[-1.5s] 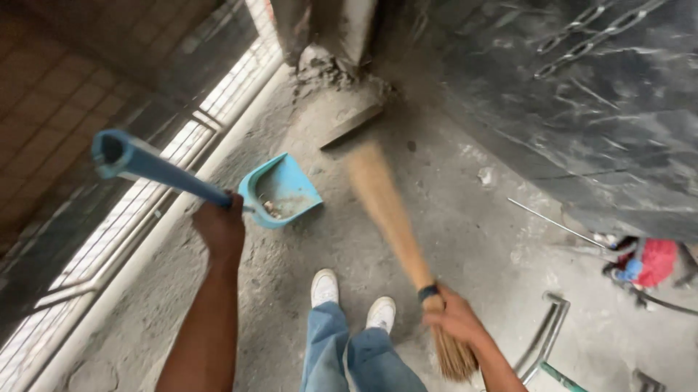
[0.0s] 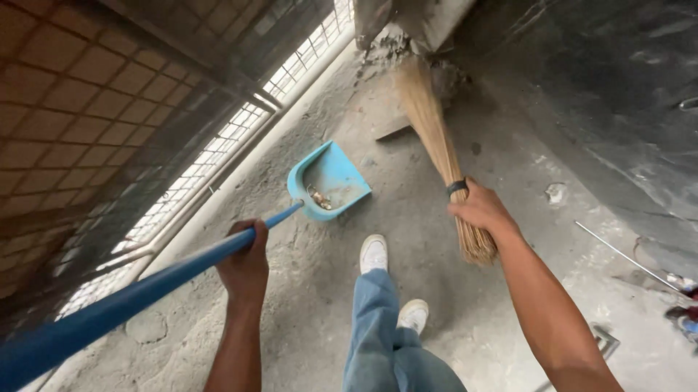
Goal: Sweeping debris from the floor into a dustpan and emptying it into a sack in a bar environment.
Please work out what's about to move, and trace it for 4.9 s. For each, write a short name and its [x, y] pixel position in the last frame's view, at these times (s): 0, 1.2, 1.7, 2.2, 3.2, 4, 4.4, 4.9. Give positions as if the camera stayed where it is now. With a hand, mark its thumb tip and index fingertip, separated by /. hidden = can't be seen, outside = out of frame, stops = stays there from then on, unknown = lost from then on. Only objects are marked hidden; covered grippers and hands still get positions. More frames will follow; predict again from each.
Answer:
blue long-handled dustpan: [327, 183] [298, 198] [255, 261] [251, 288] [228, 310] [206, 353] [189, 361] [217, 359]
stick broom: [443, 159] [425, 168] [368, 223] [392, 253] [393, 235] [339, 351] [274, 367] outside
left hand: [263, 226]/[263, 230] [156, 353]/[167, 350] [168, 359]/[175, 359] [191, 343]/[196, 347] outside outside outside outside
right hand: [448, 208]/[453, 191] [435, 213]/[442, 190] [381, 273]/[383, 250] [422, 306]/[421, 268] [399, 280]/[405, 260] outside/[365, 363] outside/[304, 381] outside

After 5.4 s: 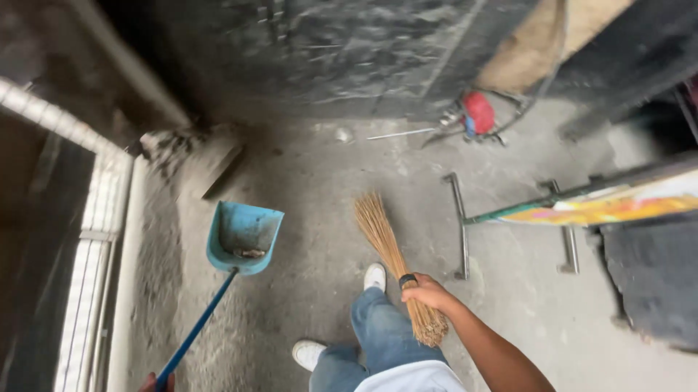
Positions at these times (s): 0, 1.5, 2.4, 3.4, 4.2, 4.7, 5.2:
blue long-handled dustpan: [243, 237] [482, 215] [625, 370] outside outside outside outside
stick broom: [397, 266] [494, 276] outside outside outside outside outside
left hand: [146, 357]/[156, 359] [419, 153]/[420, 151] [577, 311]/[580, 303] outside outside outside outside
right hand: [404, 297]/[402, 287] [487, 271]/[478, 271] outside outside outside outside outside

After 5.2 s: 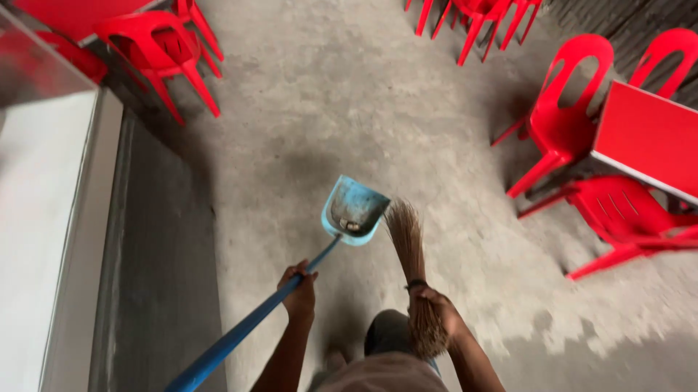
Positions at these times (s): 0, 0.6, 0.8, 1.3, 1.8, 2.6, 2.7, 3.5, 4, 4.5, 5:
blue long-handled dustpan: [353, 211] [319, 104] [305, 74] [303, 15] outside outside outside outside outside outside outside
stick broom: [414, 275] [377, 111] [358, 82] [344, 41] [353, 10] outside outside outside outside outside outside
left hand: [309, 272]/[305, 271] [296, 147]/[297, 148] [288, 113]/[287, 112] [273, 49]/[268, 46] [281, 8]/[281, 7] outside outside outside outside outside outside
right hand: [424, 290]/[413, 297] [382, 115]/[378, 125] [363, 83]/[359, 94] [344, 44]/[341, 50] [348, 13]/[349, 20] outside outside outside outside outside outside

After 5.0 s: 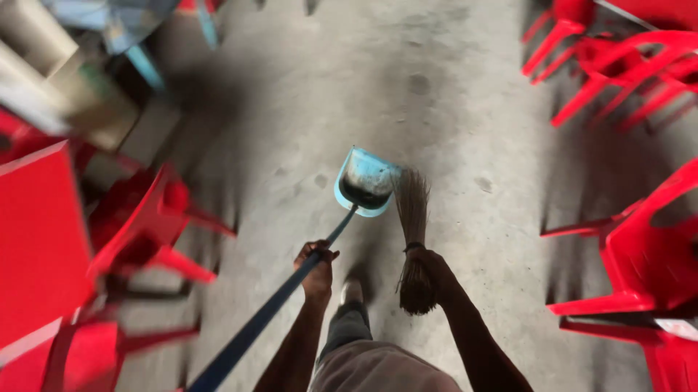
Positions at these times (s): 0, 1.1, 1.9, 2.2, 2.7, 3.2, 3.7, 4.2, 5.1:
blue long-handled dustpan: [365, 183] [434, 11] outside outside outside outside outside outside outside
stick broom: [414, 241] [453, 51] outside outside outside outside outside outside outside
left hand: [327, 251]/[327, 249] [388, 45]/[388, 41] outside outside outside outside outside outside outside
right hand: [415, 252]/[409, 257] [448, 53]/[443, 62] outside outside outside outside outside outside outside

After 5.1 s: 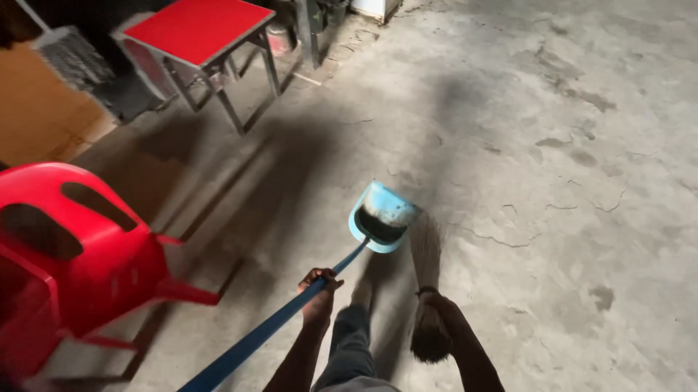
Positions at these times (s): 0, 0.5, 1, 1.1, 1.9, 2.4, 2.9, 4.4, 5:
blue long-handled dustpan: [383, 218] [405, 110] [424, 50] [428, 35] outside outside outside outside outside
stick broom: [428, 285] [439, 166] [451, 92] [454, 76] outside outside outside outside outside
left hand: [334, 279]/[331, 278] [366, 152]/[364, 152] [390, 81]/[388, 79] [398, 68]/[395, 67] outside outside outside outside outside
right hand: [428, 294]/[418, 295] [439, 166]/[435, 174] [448, 88]/[443, 97] [452, 77]/[447, 85] outside outside outside outside outside

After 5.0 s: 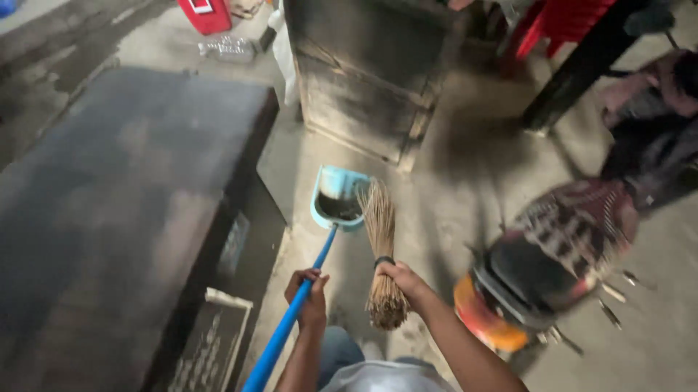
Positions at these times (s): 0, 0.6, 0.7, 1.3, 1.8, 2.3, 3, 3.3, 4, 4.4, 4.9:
blue long-handled dustpan: [340, 198] [307, 111] [306, 108] [273, 69] [214, 34] [192, 2] outside outside outside outside outside
stick broom: [383, 255] [356, 153] [353, 143] [323, 82] [268, 49] [232, 14] [215, 4] outside outside outside [194, 7]
left hand: [323, 278]/[314, 281] [316, 167]/[310, 168] [318, 158]/[313, 160] [300, 113]/[295, 116] [240, 77]/[237, 76] [201, 43]/[197, 43] [163, 2]/[158, 0] outside outside outside outside
right hand: [380, 268]/[377, 273] [355, 161]/[355, 169] [353, 149]/[353, 156] [327, 90]/[331, 98] [275, 52]/[277, 59] [234, 19]/[235, 26] [212, 6]/[213, 13] [216, 1]/[217, 9] outside/[218, 6] outside/[193, 9] [179, 4]/[194, 19]

